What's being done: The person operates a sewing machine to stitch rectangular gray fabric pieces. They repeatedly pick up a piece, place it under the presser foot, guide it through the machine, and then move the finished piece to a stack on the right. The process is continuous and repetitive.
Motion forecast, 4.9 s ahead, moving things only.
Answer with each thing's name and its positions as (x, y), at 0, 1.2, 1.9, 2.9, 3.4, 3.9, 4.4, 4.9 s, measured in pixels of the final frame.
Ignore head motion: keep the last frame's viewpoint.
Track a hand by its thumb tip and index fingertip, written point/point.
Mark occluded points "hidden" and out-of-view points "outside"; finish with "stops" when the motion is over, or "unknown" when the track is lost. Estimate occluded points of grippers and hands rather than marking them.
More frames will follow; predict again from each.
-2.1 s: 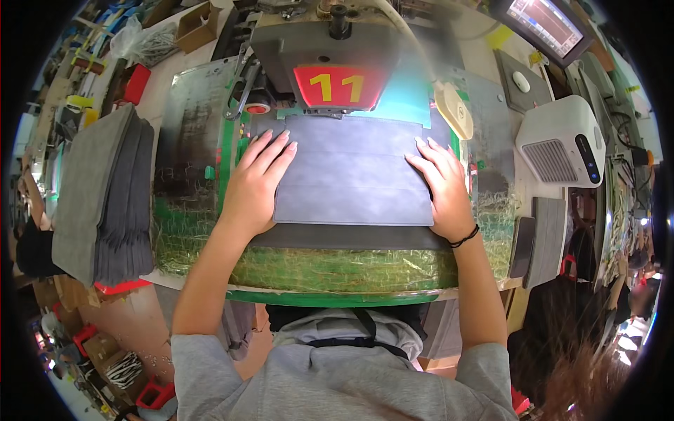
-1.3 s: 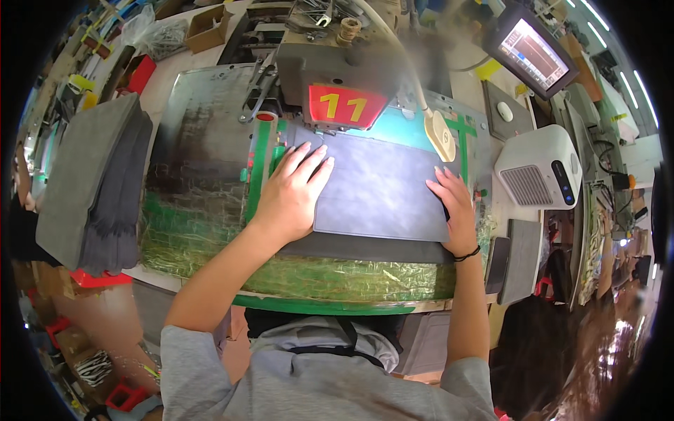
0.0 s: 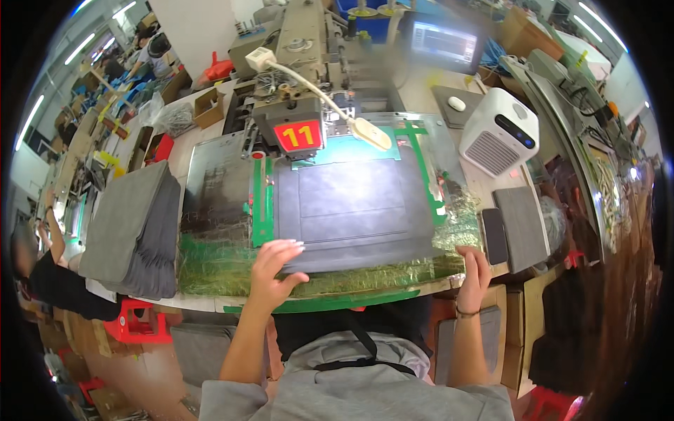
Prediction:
gray stitched two-layer fabric panel: (353, 208) (471, 345) (479, 331) stops
large gray fabric panel: (119, 221) hidden (120, 225) (358, 242) (363, 209) (362, 206) (361, 207) (355, 208)
left hand: (310, 276)/(300, 248) (361, 351)/(365, 340) (126, 269)/(122, 256) (340, 265)/(345, 247) (328, 219)/(324, 192) (327, 211)/(322, 186) (320, 212)/(315, 186) (315, 208)/(310, 184)
right hand: (468, 254)/(458, 248) (460, 375)/(463, 378) (442, 314)/(444, 304) (425, 278)/(434, 246) (432, 223)/(430, 204) (434, 213)/(441, 190) (421, 209)/(425, 190) (488, 213)/(490, 206)

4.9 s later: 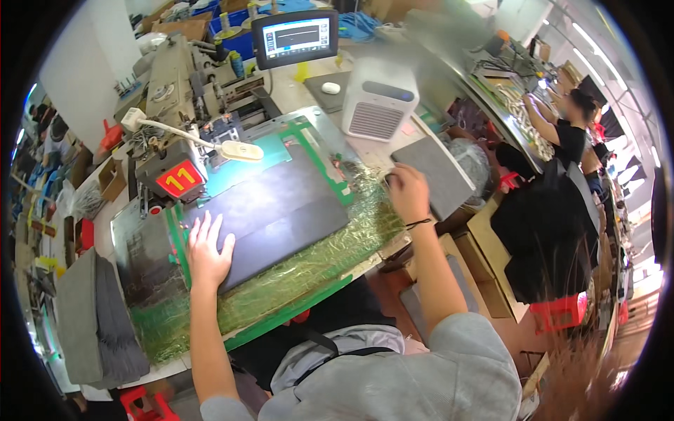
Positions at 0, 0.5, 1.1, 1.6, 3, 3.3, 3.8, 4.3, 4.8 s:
small gray fabric panel: (438, 174) (438, 174) (432, 171) (430, 169) (252, 214) (251, 214) (254, 212) (260, 211) (260, 213)
left hand: (229, 238)/(218, 217) (226, 237)/(216, 217) (224, 239)/(214, 218) (227, 242)/(217, 221) (230, 248)/(225, 228) (228, 249)/(224, 228) (228, 253)/(221, 226) (222, 250)/(219, 222) (219, 253)/(222, 220)
right hand: (395, 178)/(394, 170) (415, 205)/(424, 190) (434, 201)/(435, 194) (436, 205)/(435, 190) (344, 211)/(308, 199) (343, 210)/(307, 198) (330, 201)/(299, 193) (323, 193)/(293, 186) (322, 195)/(294, 186)

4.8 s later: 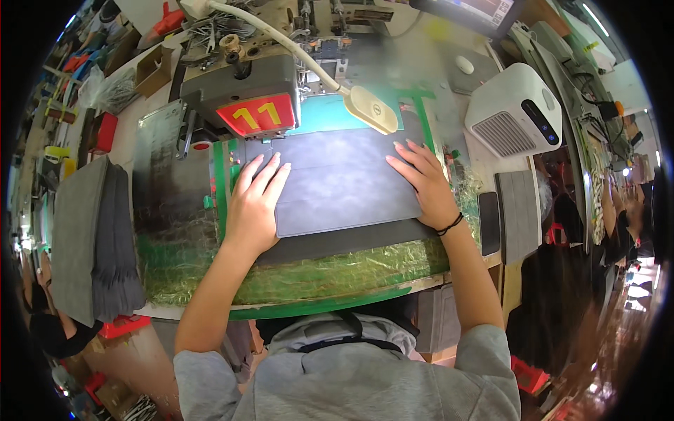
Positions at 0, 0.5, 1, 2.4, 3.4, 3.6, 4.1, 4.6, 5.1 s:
large gray fabric panel: (343, 195) (326, 196) (301, 199) (236, 210) (279, 201) (287, 199) (311, 195) (336, 191) (349, 189)
small gray fabric panel: (345, 183) (326, 183) (301, 187) (233, 199) (277, 189) (285, 187) (311, 185) (336, 181) (349, 178)
left hand: (268, 203)/(286, 165) (248, 206)/(270, 168) (228, 207)/(244, 173) (182, 211)/(189, 182) (218, 209)/(225, 174) (224, 208)/(233, 172) (242, 208)/(257, 169) (264, 202)/(282, 163) (279, 198)/(297, 161)
right hand: (413, 181)/(390, 159) (390, 194)/(375, 160) (372, 194)/(351, 163) (304, 194)/(285, 171) (355, 187)/(331, 164) (366, 184)/(341, 162) (387, 177)/(365, 159) (413, 176)/(390, 157) (413, 182)/(403, 156)

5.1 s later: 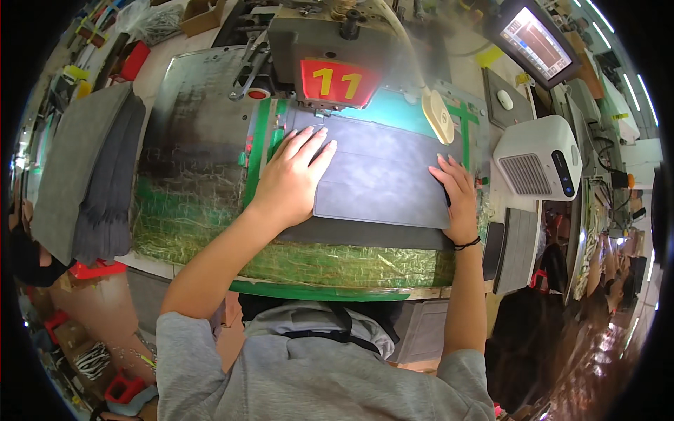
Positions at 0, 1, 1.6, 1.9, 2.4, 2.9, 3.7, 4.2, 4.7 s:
large gray fabric panel: (377, 184) (362, 187) (373, 192) (387, 242) (427, 335) (421, 326) (424, 334) stops
small gray fabric panel: (381, 174) (366, 175) (377, 181) (398, 231) (434, 335) (427, 327) (431, 334) stops
left hand: (303, 174)/(333, 143) (293, 159)/(309, 139) (292, 249)/(294, 230) (276, 318)/(292, 302) (348, 359)/(358, 347) (353, 348)/(354, 338) (164, 253)/(163, 253) (60, 224)/(56, 208) (57, 225)/(55, 208)
right hand: (435, 195)/(433, 167) (428, 179)/(420, 165) (469, 267)/(472, 258) (445, 303)/(429, 287) (413, 365)/(422, 359) (414, 353)/(420, 354) (442, 258)/(437, 241) (510, 93)/(533, 78) (514, 79)/(535, 66)

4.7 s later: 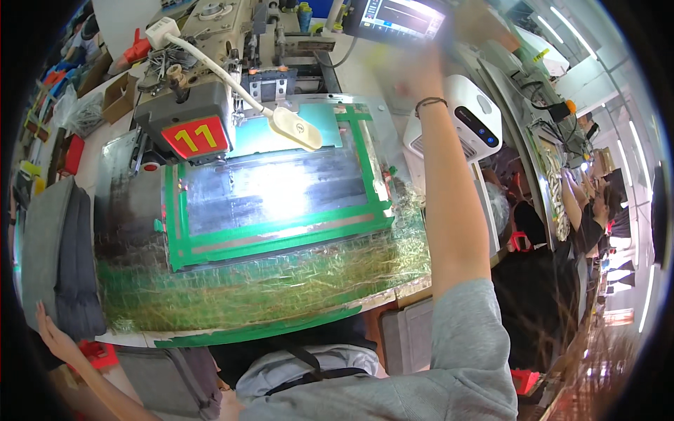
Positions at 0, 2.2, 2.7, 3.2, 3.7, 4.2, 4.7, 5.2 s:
large gray fabric panel: (44, 250) (44, 250) (44, 250) (44, 250) (36, 226) (94, 381) (232, 305) (296, 232)
right hand: (408, 63)/(428, 42) (381, 139)/(392, 115) (411, 53)/(436, 45) (400, 94)/(403, 76) (338, 279)/(328, 264) (316, 336)/(293, 320) (332, 332)/(331, 273) (394, 264)/(396, 222)

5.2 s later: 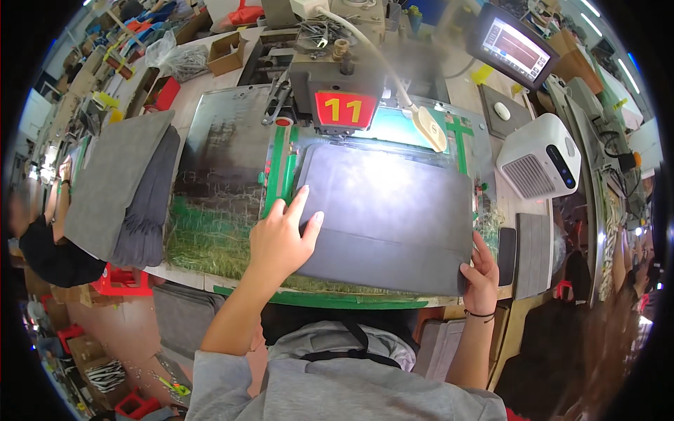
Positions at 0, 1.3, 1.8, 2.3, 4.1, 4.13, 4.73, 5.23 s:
large gray fabric panel: (384, 219) (377, 201) (389, 202) (385, 203) (378, 211) stops
small gray fabric panel: (533, 255) (533, 255) (535, 247) (528, 255) (384, 190) stops
left hand: (316, 218)/(304, 189) (311, 189)/(299, 166) (305, 187)/(294, 163) (313, 191)/(305, 169) (315, 192)/(332, 167) stops
right hand: (462, 269)/(472, 233) (451, 221)/(457, 195) (517, 261)/(524, 253) (534, 283)/(537, 267) (449, 227)/(433, 196) (447, 223)/(432, 193) (443, 208)/(430, 183) (434, 208)/(431, 182)

